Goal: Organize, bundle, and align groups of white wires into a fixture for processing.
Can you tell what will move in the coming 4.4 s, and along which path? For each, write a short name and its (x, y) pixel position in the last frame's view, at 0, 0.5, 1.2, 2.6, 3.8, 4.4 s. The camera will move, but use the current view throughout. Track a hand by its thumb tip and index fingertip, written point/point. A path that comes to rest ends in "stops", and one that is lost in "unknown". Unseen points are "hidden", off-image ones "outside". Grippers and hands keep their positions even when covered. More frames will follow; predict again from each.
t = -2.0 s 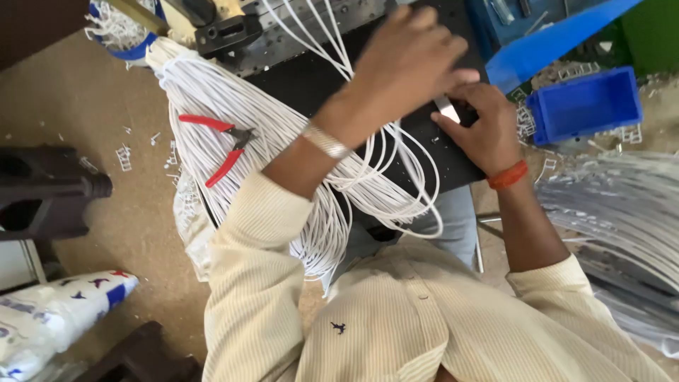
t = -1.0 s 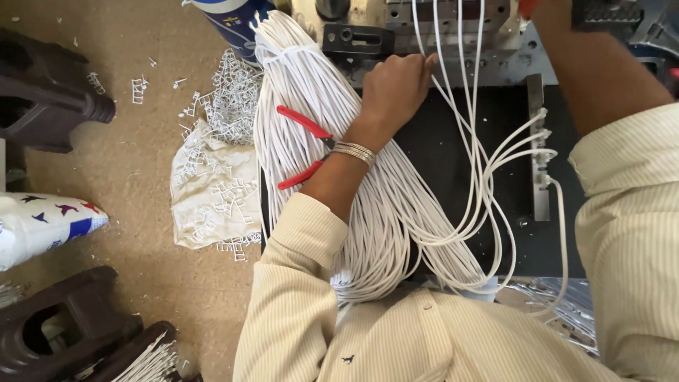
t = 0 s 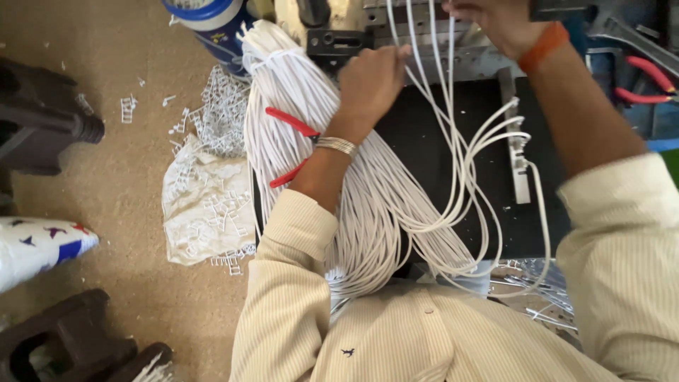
left hand: (411, 51)/(392, 68) outside outside outside outside outside
right hand: (491, 0)/(480, 2) (557, 56)/(530, 68) (552, 59)/(530, 71) (551, 58)/(534, 68) (545, 58)/(531, 69) (541, 63)/(529, 71)

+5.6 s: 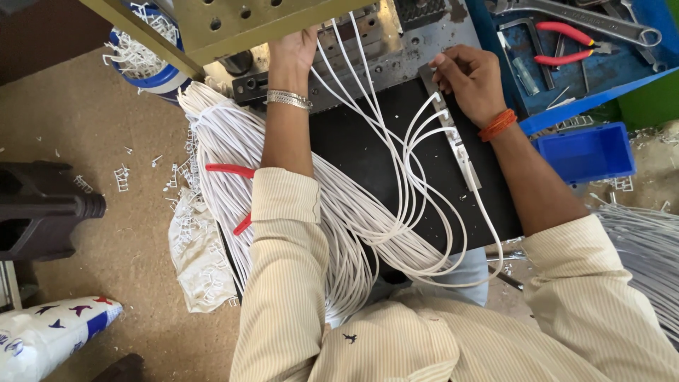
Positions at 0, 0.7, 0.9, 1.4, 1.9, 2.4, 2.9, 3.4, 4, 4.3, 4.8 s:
small white plastic sprue: hidden hidden hidden hidden hidden hidden hidden hidden (201, 123) (127, 226) hidden
left hand: (296, 2)/(296, 5) (299, 2)/(301, 7) (296, 4)/(297, 3) (289, 3)/outside outside (285, 7)/(287, 2) (292, 10)/(282, 1) (297, 10)/(291, 5) (215, 115)/(212, 103) (276, 335)/(291, 311) (398, 292)/(393, 275)
right hand: (438, 56)/(433, 67) (439, 56)/(433, 67) (437, 57)/(432, 68) (439, 56)/(434, 67) (439, 57)/(434, 66) (440, 57)/(434, 65) (438, 57)/(435, 67) (442, 56)/(437, 66) (436, 52)/(430, 63) (456, 75)/(453, 69) (471, 255)/(474, 202)

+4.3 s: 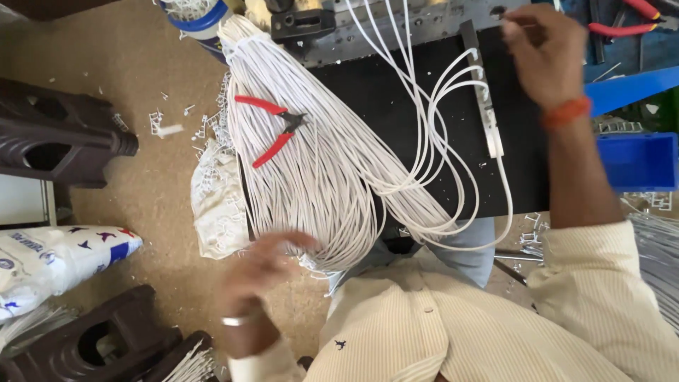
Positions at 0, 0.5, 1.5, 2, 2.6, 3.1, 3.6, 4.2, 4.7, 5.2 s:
left hand: (291, 260)/(308, 242) (408, 255)/(405, 240) (396, 285)/(407, 262) (375, 122)/(359, 123) (376, 93)/(353, 110) (376, 96)/(353, 110) stops
right hand: (512, 30)/(510, 23) (491, 222)/(505, 169) (508, 213)/(526, 158) (504, 59)/(497, 50) (495, 48)/(488, 43) (492, 51)/(484, 45) (491, 53)/(483, 50) (487, 55)/(481, 54) stops

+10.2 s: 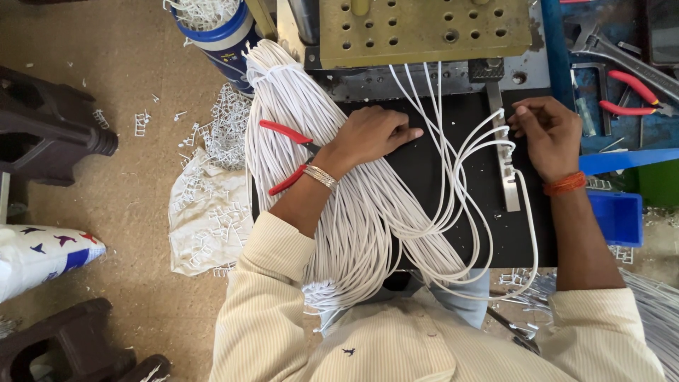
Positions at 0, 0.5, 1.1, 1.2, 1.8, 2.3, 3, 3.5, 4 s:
left hand: (419, 136)/(395, 140) (419, 136)/(395, 140) (419, 136)/(394, 140) (419, 136)/(395, 140) (418, 136)/(395, 139) (419, 136)/(395, 139) (419, 135)/(394, 140) (418, 135)/(395, 138) (424, 107)/(410, 91)

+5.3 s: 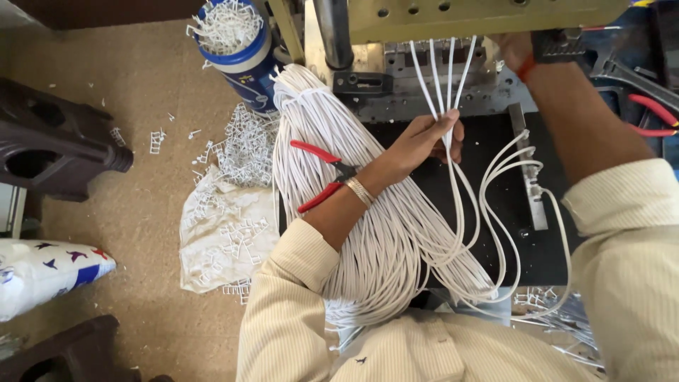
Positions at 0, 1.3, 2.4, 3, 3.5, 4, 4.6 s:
notched metal fixture bar: (527, 167) (527, 167) (466, 33) hidden hidden hidden hidden
notched metal fixture bar: hidden (600, 166) (561, 152) stops
group of four white wires: (490, 214) (490, 214) (470, 164) (462, 163) (461, 160) (457, 161) (458, 165)
left hand: (451, 110)/(457, 139) (326, 334)/(351, 312) (469, 110)/(469, 140) (431, 66)/(406, 77) (414, 66)/(406, 37) (416, 65)/(407, 34) (437, 61)/(441, 35)
right hand: (512, 9)/(504, 0) (555, 213)/(563, 199) (502, 43)/(503, 38) (479, 24)/(478, 17) (466, 13)/(468, 9) (418, 20)/outside (555, 172)/(572, 154)

